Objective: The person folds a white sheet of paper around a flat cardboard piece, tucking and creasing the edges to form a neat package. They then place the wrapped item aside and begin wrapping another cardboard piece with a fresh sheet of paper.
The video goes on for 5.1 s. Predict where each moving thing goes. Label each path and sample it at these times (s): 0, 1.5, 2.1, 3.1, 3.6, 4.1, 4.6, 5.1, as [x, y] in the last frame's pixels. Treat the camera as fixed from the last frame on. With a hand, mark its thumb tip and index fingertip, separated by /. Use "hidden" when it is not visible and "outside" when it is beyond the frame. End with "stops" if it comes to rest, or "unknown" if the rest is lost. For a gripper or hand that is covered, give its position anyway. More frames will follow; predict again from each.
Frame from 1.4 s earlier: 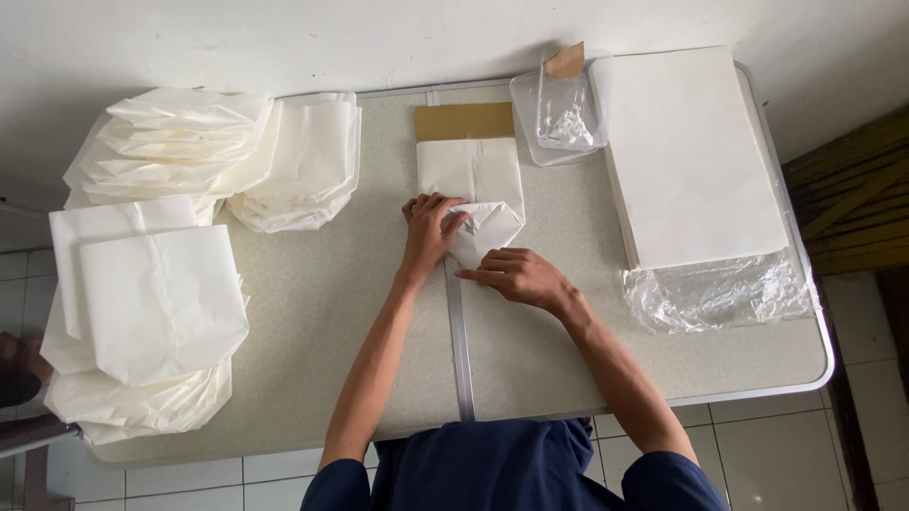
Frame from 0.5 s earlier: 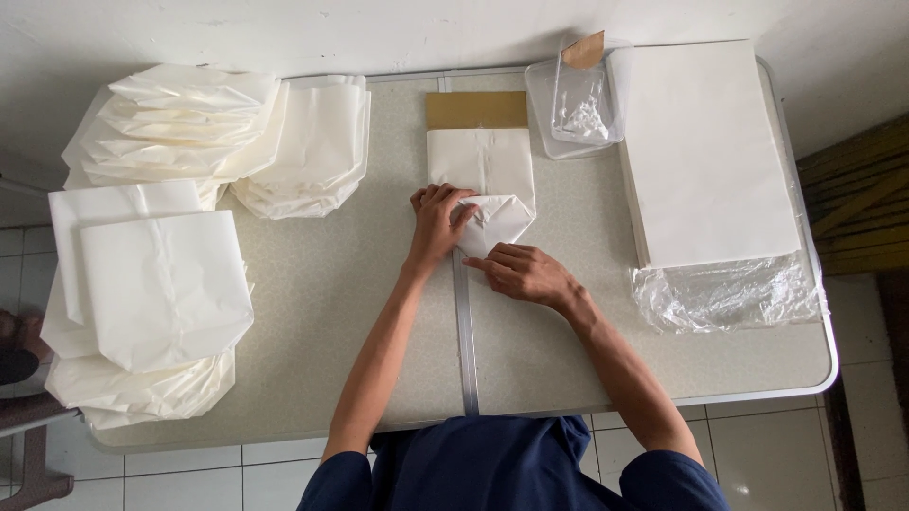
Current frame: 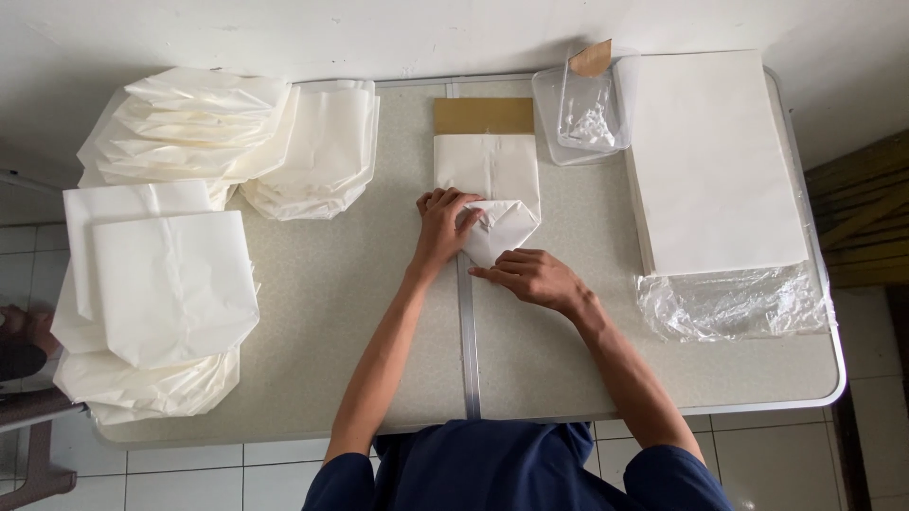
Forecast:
left hand: [482, 210]/[481, 199] [485, 209]/[478, 184] [495, 271]/[479, 254] [489, 261]/[477, 249] [482, 255]/[473, 244] [480, 246]/[478, 245] [489, 229]/[483, 231] [486, 228]/[479, 228]
right hand: [492, 276]/[477, 273] [506, 247]/[493, 217] [519, 258]/[505, 226] [509, 250]/[496, 241] [515, 243]/[507, 212] [507, 253]/[500, 216] [505, 232]/[513, 192] [493, 223]/[507, 180]

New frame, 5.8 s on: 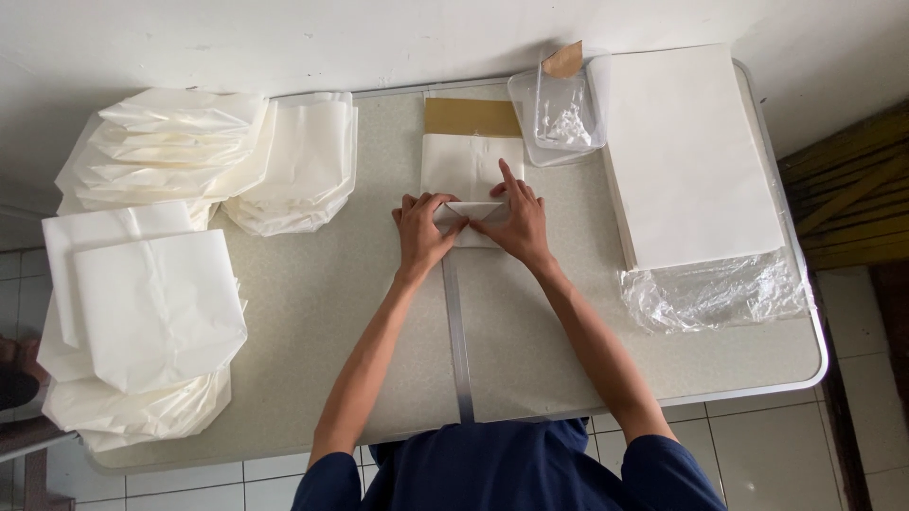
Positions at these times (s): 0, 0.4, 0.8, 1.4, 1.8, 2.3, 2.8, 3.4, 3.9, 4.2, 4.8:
white folded paper bag: [470, 185] [469, 185] [472, 186] [471, 187] [472, 187] [472, 192] [472, 192] [480, 168] [490, 170] [488, 171] [483, 166]
yellow-brown cardboard template: [472, 118] [470, 117] [471, 116] [470, 117] [469, 117] [468, 122] [465, 121] [482, 73] [496, 73] [492, 73] [477, 74]
left hand: [470, 220]/[457, 205] [473, 222]/[456, 203] [465, 239]/[454, 186] [462, 250]/[455, 201] [448, 228]/[446, 225] [442, 239]/[442, 240] [469, 239]/[421, 218] [452, 209]/[434, 196] [404, 200]/[429, 189] [414, 206]/[432, 210] [479, 224]/[464, 209]
right hand: [471, 225]/[500, 162] [477, 224]/[498, 167] [489, 248]/[505, 172] [499, 227]/[519, 165] [509, 226]/[501, 193] [502, 236]/[500, 199] [492, 240]/[526, 176] [509, 214]/[562, 170] [538, 204]/[566, 174] [536, 204]/[556, 173] [496, 228]/[554, 163]

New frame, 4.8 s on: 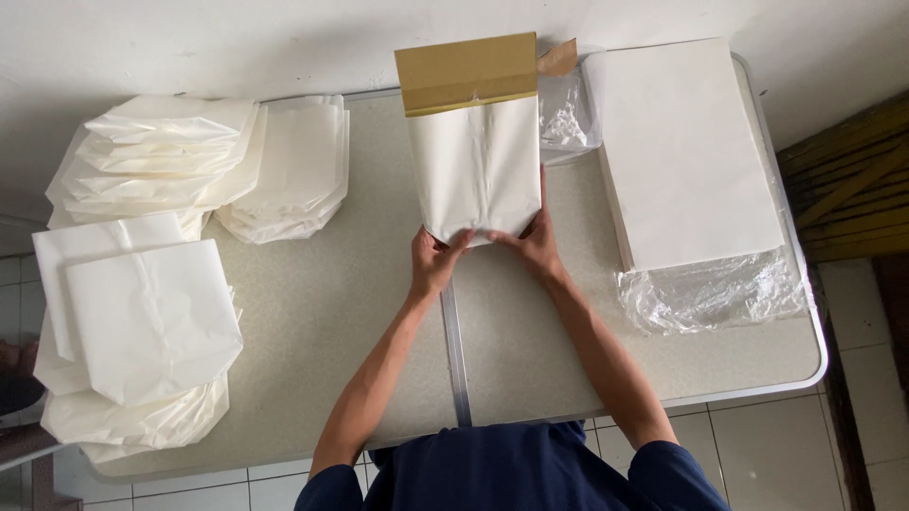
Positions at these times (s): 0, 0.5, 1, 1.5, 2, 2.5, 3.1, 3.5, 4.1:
yellow-brown cardboard template: [469, 75] [474, 68] [477, 71] [475, 72] [486, 70] [479, 64] [486, 62] [472, 73] [472, 73]
left hand: [474, 229]/[458, 213] [458, 232]/[457, 212] [468, 228]/[459, 213] [432, 211]/[436, 208] [418, 214]/[437, 205] [439, 217]/[448, 224] [455, 228]/[455, 222] [424, 215]/[438, 226] [426, 213]/[434, 233]
right hand: [491, 231]/[550, 164] [506, 219]/[517, 189] [494, 230]/[506, 203] [529, 211]/[513, 213] [535, 211]/[518, 214] [516, 217]/[508, 207] [509, 218]/[512, 208] [540, 206]/[516, 210] [539, 200]/[513, 206]

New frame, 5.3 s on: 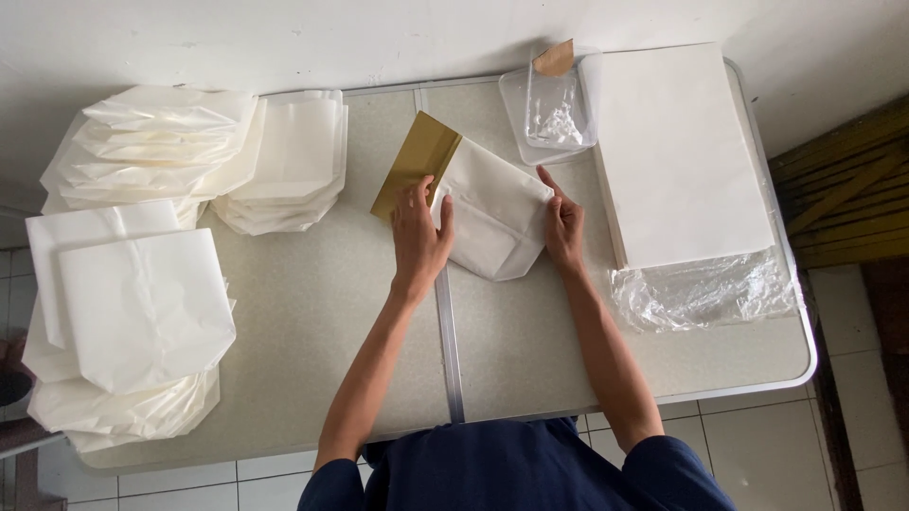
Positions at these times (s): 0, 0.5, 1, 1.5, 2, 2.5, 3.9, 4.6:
white folded paper bag: [490, 210] [488, 216] [481, 220] [460, 197] [470, 196] [478, 197] [492, 147] [484, 148]
yellow-brown cardboard template: [415, 166] [409, 175] [398, 181] [371, 177] [388, 192] [394, 198] [463, 266] [463, 266]
left hand: [449, 199]/[434, 179] [449, 212]/[439, 215] [450, 215]/[442, 211] [412, 189]/[412, 185] [374, 178]/[361, 167] [390, 187]/[386, 197] [461, 201]/[454, 196] [439, 202]/[439, 194]
right hand: [553, 195]/[540, 173] [560, 203]/[538, 171] [557, 208]/[537, 165] [514, 208]/[526, 169] [530, 200]/[558, 159] [537, 198]/[573, 162] [489, 219]/[500, 194] [518, 206]/[507, 198]

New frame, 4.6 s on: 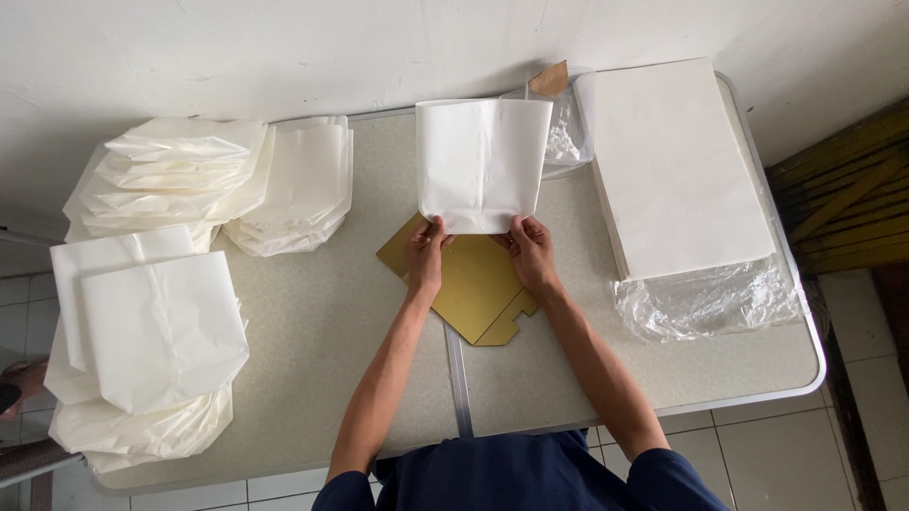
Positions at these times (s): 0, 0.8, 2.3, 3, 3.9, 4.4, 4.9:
white folded paper bag: [481, 165] [485, 165] [449, 161] [241, 170] [232, 166] [261, 186] [261, 186]
yellow-brown cardboard template: [467, 280] [467, 280] [467, 280] [457, 282] [461, 279] [456, 277] [454, 263]
left hand: [440, 217]/[439, 210] [442, 217]/[442, 210] [422, 227]/[447, 229] [485, 243]/[481, 241] [481, 238]/[484, 240] [487, 249]/[489, 251] [490, 254]/[498, 251]
right hand: [517, 219]/[506, 211] [533, 215]/[523, 206] [506, 211]/[529, 173] [330, 185]/[347, 143] [320, 145]/[343, 128] [341, 172]/[347, 117] [585, 154]/[622, 125]

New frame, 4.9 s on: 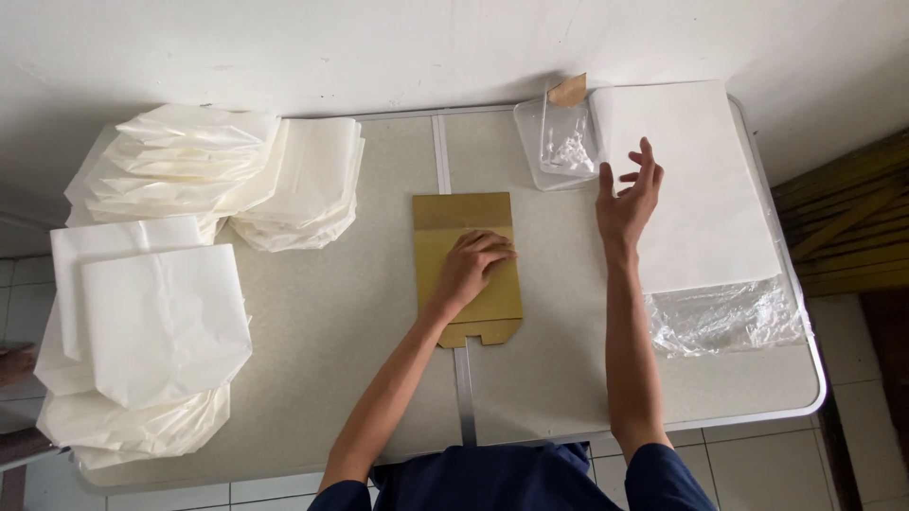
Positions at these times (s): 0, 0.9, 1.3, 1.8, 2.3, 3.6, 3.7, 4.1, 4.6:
yellow-brown cardboard template: [467, 268] [470, 267] [470, 268] [469, 267] [408, 178] [377, 166] [379, 165] [434, 202] [469, 225]
flat white paper sheet: [686, 183] [683, 183] [690, 185] [708, 187] [674, 201] [466, 271] [466, 271] [449, 297] [453, 312]
left hand: [505, 261]/[512, 258] [503, 254]/[514, 251] [448, 223]/[443, 198] [458, 256]/[414, 229] [385, 193]/[365, 197] [335, 199]/[340, 198] [337, 196]/[341, 194] [398, 200]/[396, 199] [452, 222]/[414, 194]
right hand: [606, 166]/[645, 140] [610, 196]/[634, 155] [634, 190]/[649, 162] [660, 181]/[678, 166] [599, 166]/[606, 159] [483, 258]/[480, 234] [497, 249]/[490, 222] [505, 229]/[498, 212] [502, 224]/[522, 178]

